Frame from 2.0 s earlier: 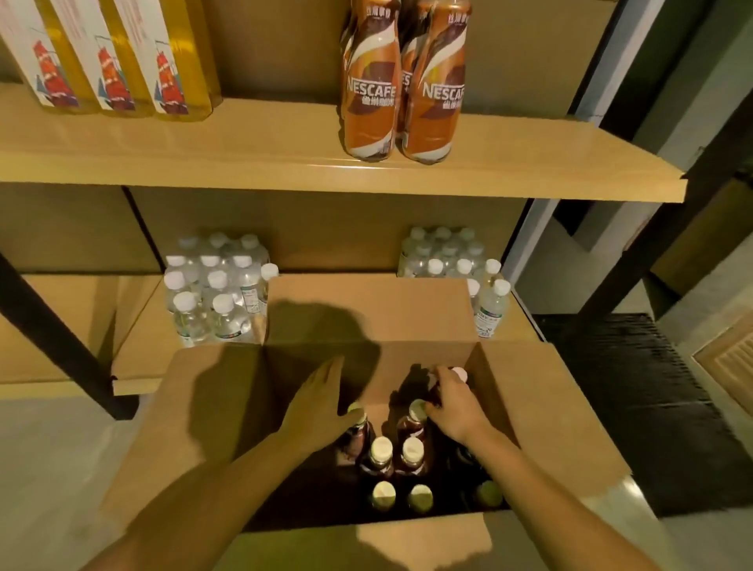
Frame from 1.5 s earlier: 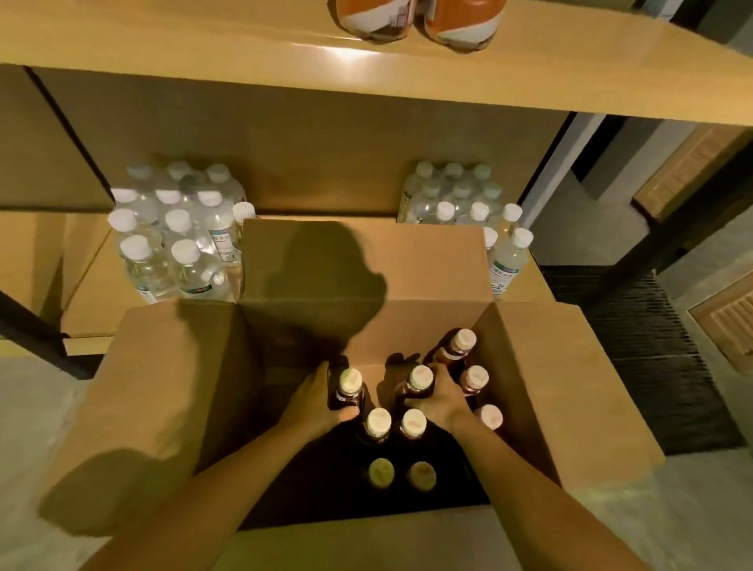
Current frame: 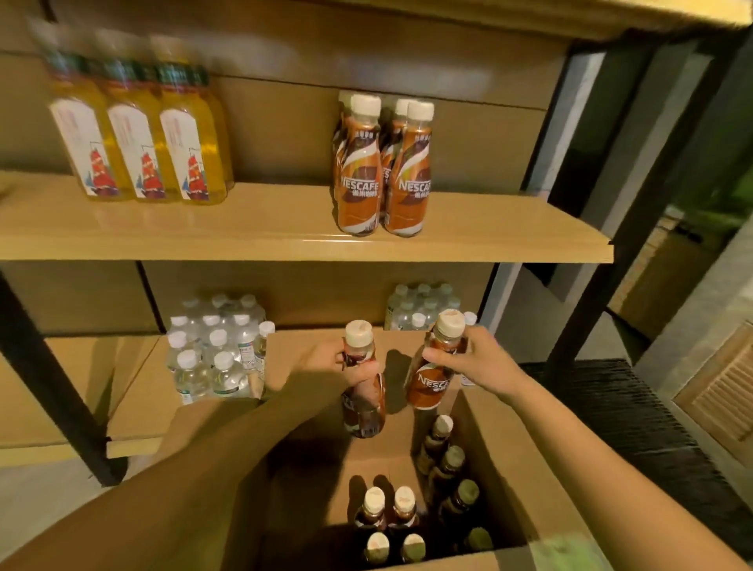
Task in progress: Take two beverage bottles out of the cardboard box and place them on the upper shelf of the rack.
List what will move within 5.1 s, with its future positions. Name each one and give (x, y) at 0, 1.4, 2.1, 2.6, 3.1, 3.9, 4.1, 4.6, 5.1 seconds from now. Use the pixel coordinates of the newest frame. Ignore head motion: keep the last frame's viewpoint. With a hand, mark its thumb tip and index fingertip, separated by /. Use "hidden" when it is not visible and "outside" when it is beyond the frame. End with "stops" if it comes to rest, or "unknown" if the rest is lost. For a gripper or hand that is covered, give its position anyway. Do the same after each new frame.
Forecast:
brown Nescafe coffee bottle: (362, 381) (459, 161) (445, 145) (437, 148) (434, 151) (432, 151) (434, 144) stops
brown Nescafe coffee bottle: (434, 361) (490, 165) (465, 155) (464, 156) (466, 155) stops
left hand: (379, 366)/(368, 364) (455, 150)/(448, 159) (457, 119)/(452, 121) (451, 121)/(436, 121) (442, 135)/(444, 128) (447, 132)/(435, 123) (460, 152)/(448, 160) (493, 208)/(472, 153) (394, 323)/(367, 259)
right hand: (423, 352)/(422, 340) (495, 144)/(492, 151) (458, 125)/(459, 125) (456, 126)/(458, 132) (474, 117)/(491, 110) (487, 158)/(498, 175) (486, 156)/(512, 174) (508, 187)/(533, 157) (437, 305)/(469, 254)

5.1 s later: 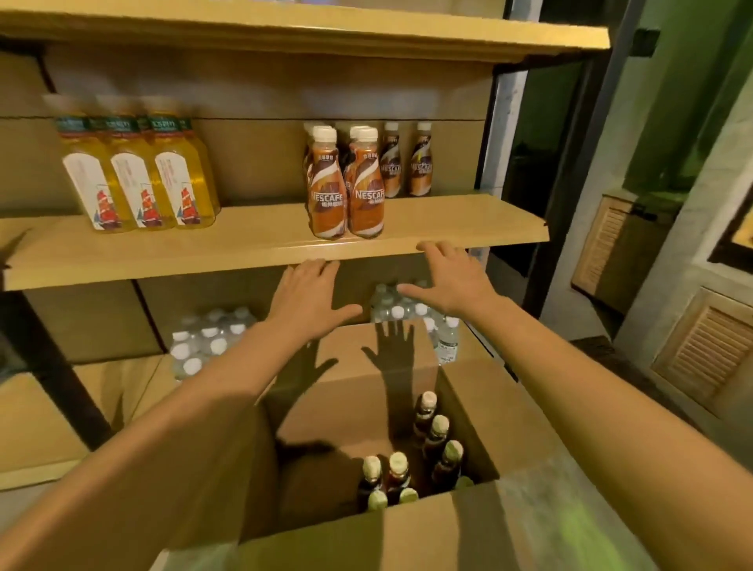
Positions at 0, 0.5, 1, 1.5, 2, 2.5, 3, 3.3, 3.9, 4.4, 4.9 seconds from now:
brown Nescafe coffee bottle: (371, 478) (371, 478) (371, 478) (371, 471) (345, 412) (384, 249) (438, 170) (423, 172) (401, 169) stops
brown Nescafe coffee bottle: (398, 476) (398, 476) (398, 476) (400, 465) (397, 401) (448, 253) (474, 173) (453, 171) (426, 169) stops
left hand: (363, 304)/(338, 256) (349, 425)/(335, 402) (376, 489)/(356, 452) (384, 487)/(375, 459) (358, 401)/(353, 384) (404, 215)/(402, 213) (452, 133)/(442, 136) (435, 142)/(426, 148) (411, 140)/(396, 140) (413, 142)/(393, 140) (428, 169)/(395, 153)
right hand: (395, 285)/(419, 243) (386, 427)/(397, 390) (395, 490)/(394, 452) (392, 486)/(390, 464) (392, 392)/(392, 377) (444, 218)/(441, 213) (466, 138)/(467, 137) (445, 141)/(445, 144) (419, 144)/(420, 143) (418, 144)/(420, 142) (435, 154)/(454, 161)

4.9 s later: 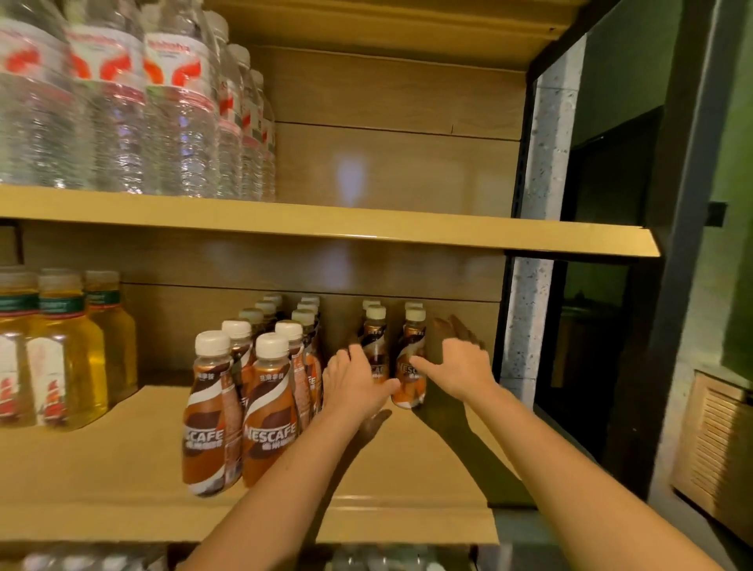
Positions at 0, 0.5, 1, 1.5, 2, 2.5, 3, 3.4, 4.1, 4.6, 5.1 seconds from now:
brown Nescafe coffee bottle: outside outside outside outside outside outside outside outside (350, 444) (381, 375) (379, 372)
brown Nescafe coffee bottle: outside outside outside outside outside outside outside outside (432, 441) (419, 377) (418, 374)
left hand: (397, 376)/(359, 345) (375, 549)/(366, 426) outside/(170, 520) outside outside outside outside outside (372, 367)/(362, 342) (390, 335)/(387, 347) (386, 338)/(389, 354)
right hand: (409, 354)/(438, 366) (376, 445)/(409, 377) outside/(301, 533) outside outside outside outside outside (422, 381)/(412, 370) (412, 343)/(411, 349) (416, 349)/(422, 369)

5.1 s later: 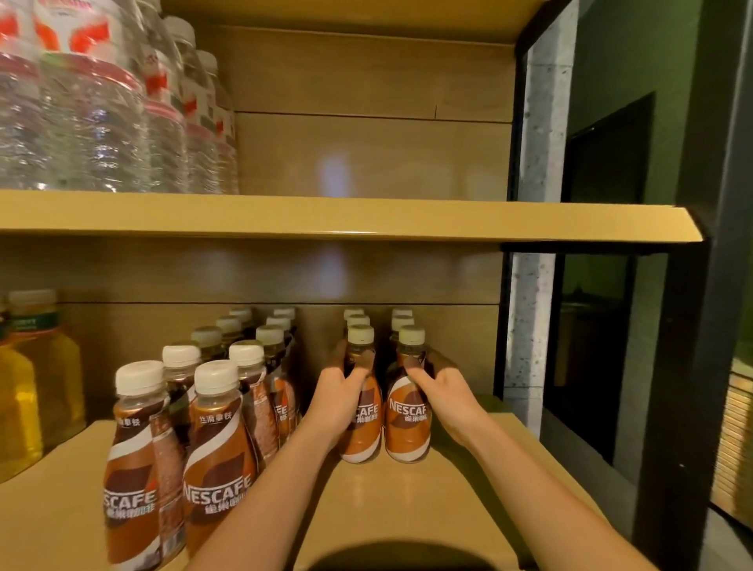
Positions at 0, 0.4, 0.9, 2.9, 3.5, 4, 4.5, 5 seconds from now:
brown Nescafe coffee bottle: outside outside outside outside outside outside outside (237, 556)
brown Nescafe coffee bottle: outside outside outside outside outside outside outside (371, 561)
left hand: (369, 355)/(373, 373) (368, 360)/(346, 361) (367, 565)/(351, 437) outside outside outside outside (281, 478)/(273, 464)
right hand: (405, 364)/(413, 388) (406, 370)/(428, 372) (373, 498)/(402, 404) unknown

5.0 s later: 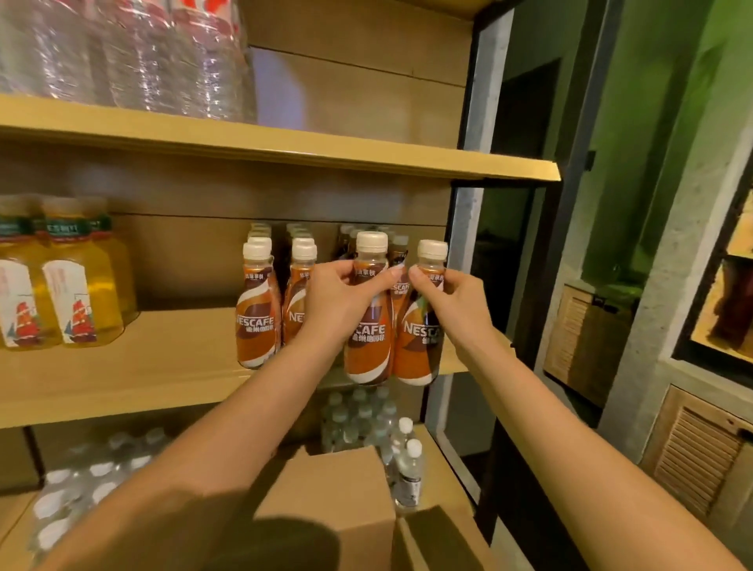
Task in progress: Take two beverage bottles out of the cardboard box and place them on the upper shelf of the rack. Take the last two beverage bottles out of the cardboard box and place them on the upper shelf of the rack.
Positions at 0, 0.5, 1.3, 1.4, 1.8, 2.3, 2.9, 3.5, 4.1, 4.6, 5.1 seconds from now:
brown Nescafe coffee bottle: (369, 310) (380, 292) (369, 292) stops
brown Nescafe coffee bottle: (421, 313) (417, 292) (399, 292) stops
left hand: (400, 267)/(391, 266) (398, 257)/(391, 258) (389, 263)/(377, 260) (389, 262)/(378, 261) (390, 260)/(347, 239) (398, 302)/(358, 254) (352, 479)/(328, 408) outside/(353, 543) outside outside outside
right hand: (407, 269)/(408, 272) (408, 261)/(411, 262) (389, 266)/(393, 263) (389, 266)/(393, 262) (403, 253)/(426, 237) (398, 294)/(415, 249) (374, 478)/(384, 412) outside unknown

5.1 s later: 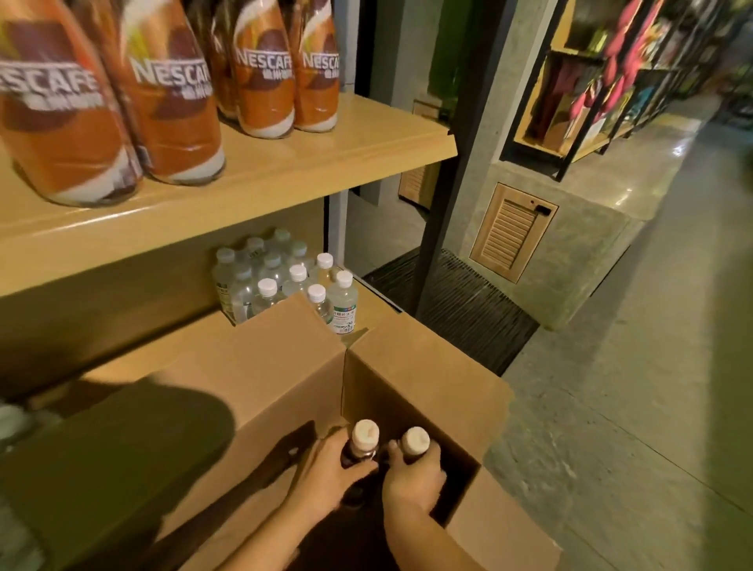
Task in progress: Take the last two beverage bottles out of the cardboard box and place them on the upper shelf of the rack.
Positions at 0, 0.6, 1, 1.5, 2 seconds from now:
brown Nescafe coffee bottle: (359, 457) (353, 241) (391, 16) (322, 39) (310, 45)
brown Nescafe coffee bottle: (411, 459) (437, 200) (419, 50) (351, 55) (352, 55)
left hand: (379, 459)/(373, 427) (381, 177)/(361, 150) outside outside outside
right hand: (394, 443)/(417, 441) (421, 133)/(425, 111) outside outside outside

